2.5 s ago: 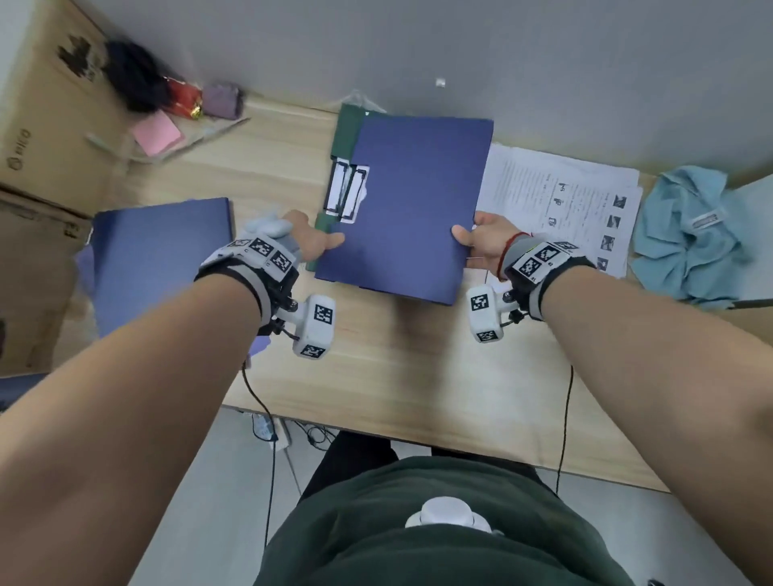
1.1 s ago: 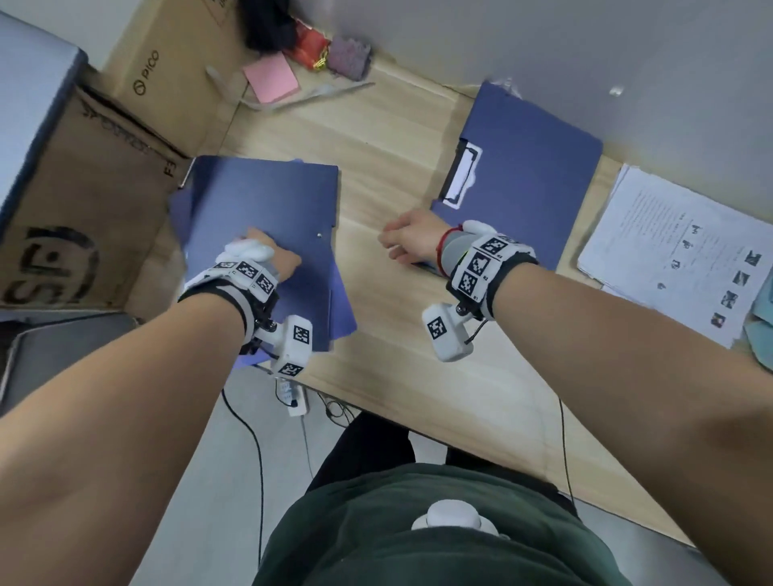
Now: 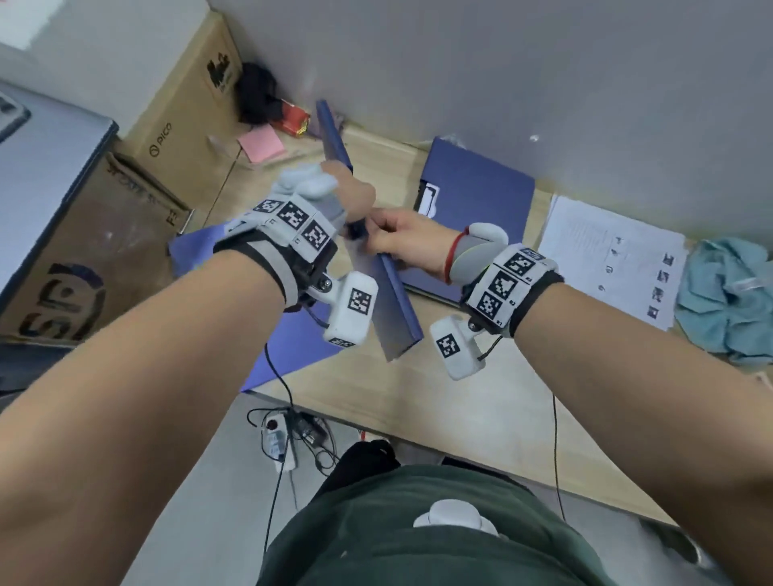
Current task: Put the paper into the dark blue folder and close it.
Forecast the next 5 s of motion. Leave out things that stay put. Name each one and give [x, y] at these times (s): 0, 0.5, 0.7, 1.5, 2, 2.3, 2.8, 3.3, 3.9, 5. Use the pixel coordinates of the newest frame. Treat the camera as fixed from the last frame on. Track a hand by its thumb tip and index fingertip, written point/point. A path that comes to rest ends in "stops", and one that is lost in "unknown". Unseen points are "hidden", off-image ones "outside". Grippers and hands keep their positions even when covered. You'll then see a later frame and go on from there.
dark blue clip folder: [368, 242] [547, 270] [563, 315] [584, 367] [489, 342] [483, 339] [474, 331] [468, 330] [482, 333] [480, 344]
printed paper sheets: [614, 260] [614, 260] [614, 260] [614, 260] [614, 260] [614, 260] [614, 260] [614, 260] [614, 260] [621, 245]
left hand: [365, 191]/[357, 194] [518, 224]/[508, 215] [529, 266]/[503, 258] [604, 249]/[544, 258] [410, 238]/[401, 200] [406, 278]/[396, 253] [475, 350]/[465, 341] [479, 358]/[461, 353] [545, 298]/[553, 274] [551, 310]/[558, 275]
right hand: [354, 249]/[368, 245] [563, 281]/[556, 288] [585, 320]/[579, 321] [610, 287]/[582, 306] [517, 305]/[510, 303] [505, 341]/[513, 345] [507, 358]/[496, 347] [504, 365]/[490, 348] [638, 319]/[643, 311] [651, 267]/[655, 281]

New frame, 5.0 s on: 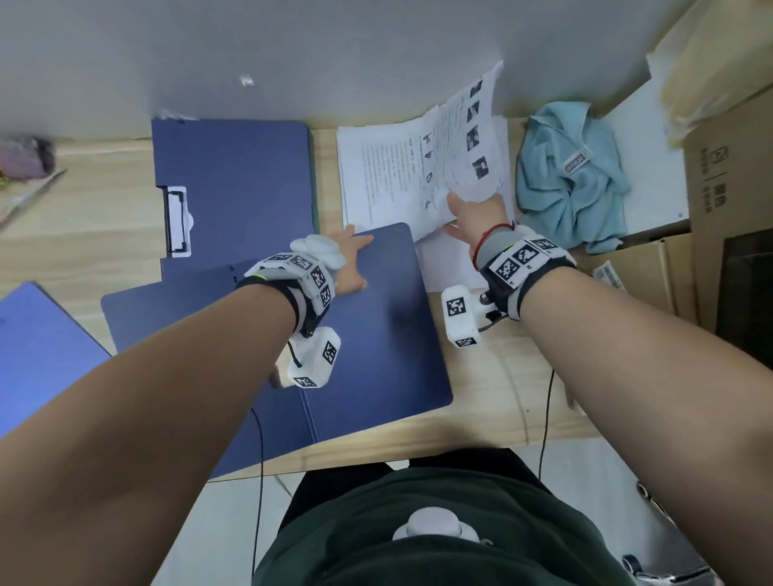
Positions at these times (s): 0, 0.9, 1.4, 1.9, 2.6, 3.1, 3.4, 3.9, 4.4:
printed paper sheets: [425, 169] [337, 210] [348, 265] [345, 247] [354, 287] [378, 314] [374, 315] [379, 310] [371, 316]
left hand: [364, 284]/[368, 235] [271, 239]/[260, 219] [279, 273]/[281, 249] [267, 243]/[264, 241] [286, 309]/[286, 309] [321, 349]/[296, 351] [316, 349]/[300, 351] stops
right hand: [446, 194]/[468, 200] [378, 210]/[375, 183] [391, 258]/[393, 226] [393, 269]/[396, 244] [384, 302]/[408, 282] [407, 322]/[443, 303] [405, 323]/[441, 306] [405, 321]/[439, 308] [398, 326]/[433, 313]

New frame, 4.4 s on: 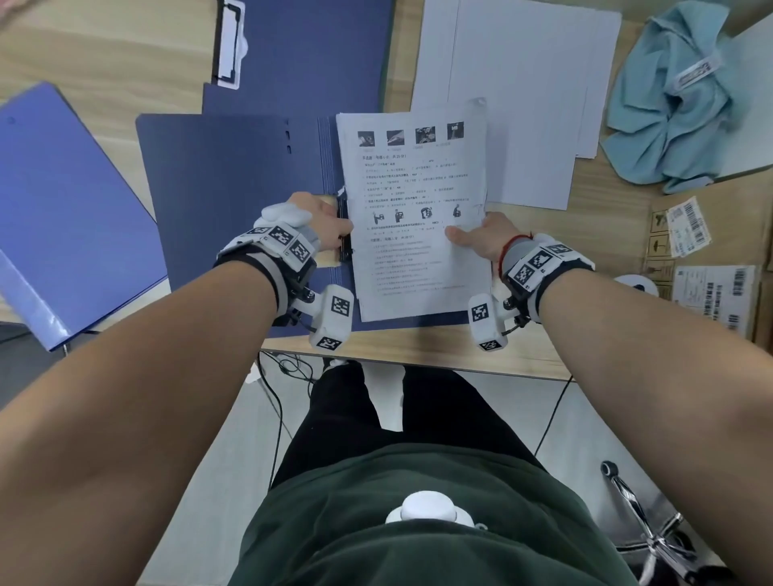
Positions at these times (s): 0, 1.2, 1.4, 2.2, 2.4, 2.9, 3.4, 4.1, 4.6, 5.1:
dark blue clip folder: [329, 217] [331, 219] [332, 219] [333, 221] [332, 221] [330, 227] [295, 241] [261, 274] [426, 236] [418, 221]
printed paper sheets: [417, 213] [408, 219] [408, 219] [413, 220] [413, 221] [411, 223] [380, 245] [380, 245] hidden hidden
left hand: [352, 227]/[344, 222] [362, 227]/[342, 237] [359, 225]/[336, 227] [358, 224]/[337, 214] [355, 223]/[337, 214] [364, 222]/[333, 225] [227, 222]/[153, 209] outside/[268, 103] [383, 180]/[338, 197] [368, 201]/[350, 210]
right hand: [446, 225]/[480, 226] [435, 232]/[459, 229] [437, 232]/[462, 228] [460, 225]/[478, 242] [461, 229]/[475, 244] [460, 239]/[481, 242] [337, 228]/[357, 217] [280, 107]/[309, 157] [469, 185]/[478, 195] [452, 219]/[472, 223]

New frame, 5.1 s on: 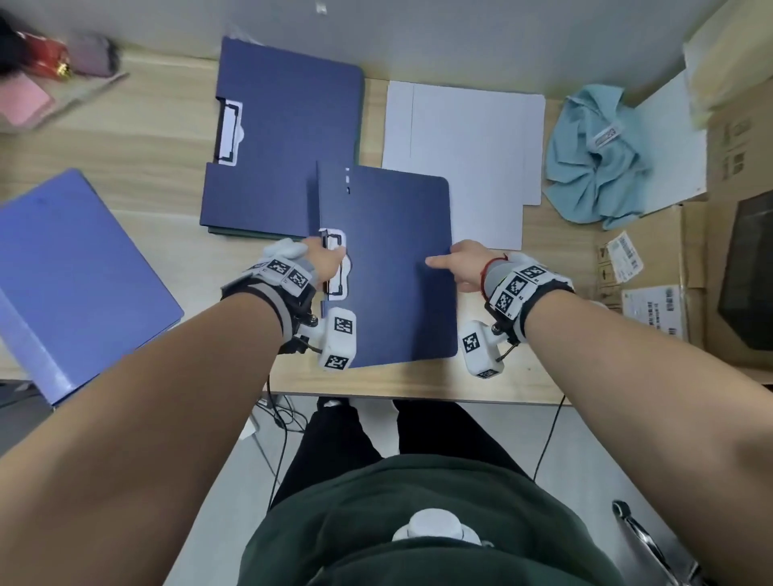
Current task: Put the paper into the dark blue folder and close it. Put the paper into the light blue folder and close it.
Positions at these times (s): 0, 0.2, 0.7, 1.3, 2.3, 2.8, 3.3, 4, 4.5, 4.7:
dark blue clip folder: [389, 263] [375, 231] [303, 152] [287, 139] [285, 115] stops
light blue folder: [75, 284] [75, 284] [75, 284] [75, 284] [106, 281] [82, 218] [343, 219] [447, 286] [390, 305] [361, 289]
left hand: [348, 250]/[333, 259] [322, 214]/[321, 223] [232, 197]/[217, 213] [233, 195]/[218, 172] [51, 298]/[18, 342] outside [297, 239]/[273, 245] [423, 290]/[395, 275] [371, 185]/[349, 212] [258, 225]/[263, 223]
right hand: [421, 261]/[440, 264] [420, 258]/[429, 256] [353, 194]/[347, 185] [310, 179]/[335, 179] [122, 282]/[150, 280] [127, 244]/[133, 237] [401, 251]/[419, 233] [509, 302]/[517, 295] [383, 218]/[360, 258] [347, 240]/[338, 258]

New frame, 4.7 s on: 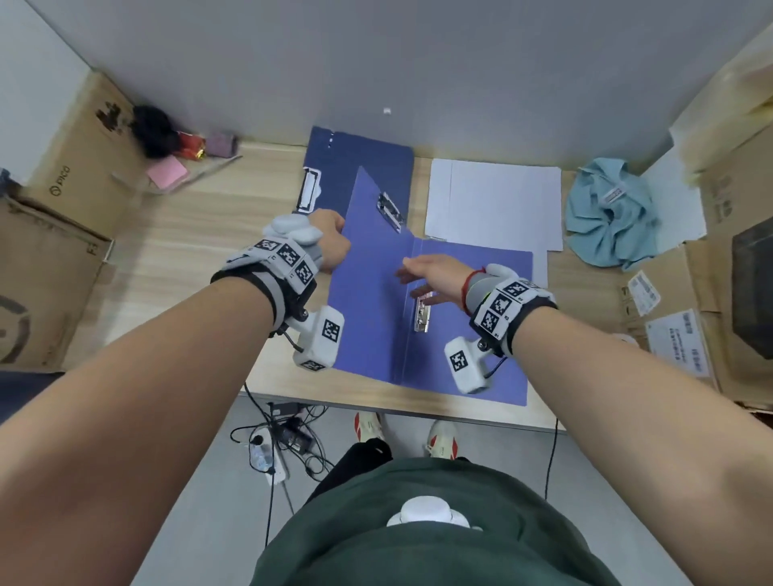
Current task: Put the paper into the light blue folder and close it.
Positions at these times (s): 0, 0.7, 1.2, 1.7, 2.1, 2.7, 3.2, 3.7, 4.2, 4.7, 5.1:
blank white paper sheets: [495, 205] [495, 205] [495, 205] [490, 205] [490, 205] [480, 155] [510, 196] [501, 227] [482, 265] [487, 315] [487, 313]
left hand: [337, 246]/[341, 244] [352, 215]/[349, 196] [452, 230]/[434, 215] [468, 229]/[439, 221] [459, 231]/[436, 221] [452, 197]/[423, 172] [461, 199]/[450, 201] [451, 217]/[442, 226] [437, 244]/[428, 254] [422, 321]/[414, 309] [431, 328]/[412, 315]
right hand: [402, 259]/[394, 275] [471, 259]/[479, 260] [517, 227]/[543, 228] [522, 226]/[547, 226] [516, 221]/[544, 221] [517, 169]/[516, 157] [537, 221]/[543, 202] [527, 239]/[536, 223] [501, 269]/[515, 282] [511, 322]/[537, 331] [513, 316]/[540, 326]

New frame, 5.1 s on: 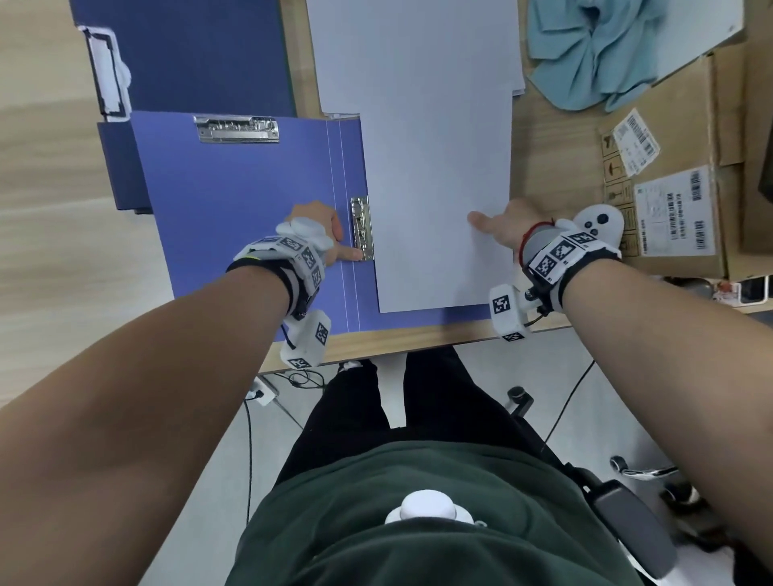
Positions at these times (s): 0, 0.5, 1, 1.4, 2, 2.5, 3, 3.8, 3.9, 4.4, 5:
blank white paper sheets: [437, 208] [442, 204] [437, 206] [427, 213] [427, 212] [423, 215] [420, 216] [423, 218] [423, 218] [422, 218] [430, 223]
left hand: [368, 255]/[339, 243] [359, 207]/[358, 223] [352, 230]/[337, 215] [355, 237]/[333, 224] [353, 239]/[334, 225] [352, 240]/[334, 225] [343, 197]/[344, 185] [361, 250]/[338, 240] [364, 254]/[338, 242] [366, 257]/[340, 243] [359, 149]/[320, 143]
right hand: [469, 211]/[504, 211] [469, 212]/[505, 216] [467, 213]/[503, 214] [461, 215]/[493, 213] [458, 216]/[487, 216] [455, 219]/[487, 217] [459, 218]/[491, 211] [458, 219]/[492, 211] [459, 218]/[493, 211] [461, 220]/[495, 209] [484, 129]/[512, 107]

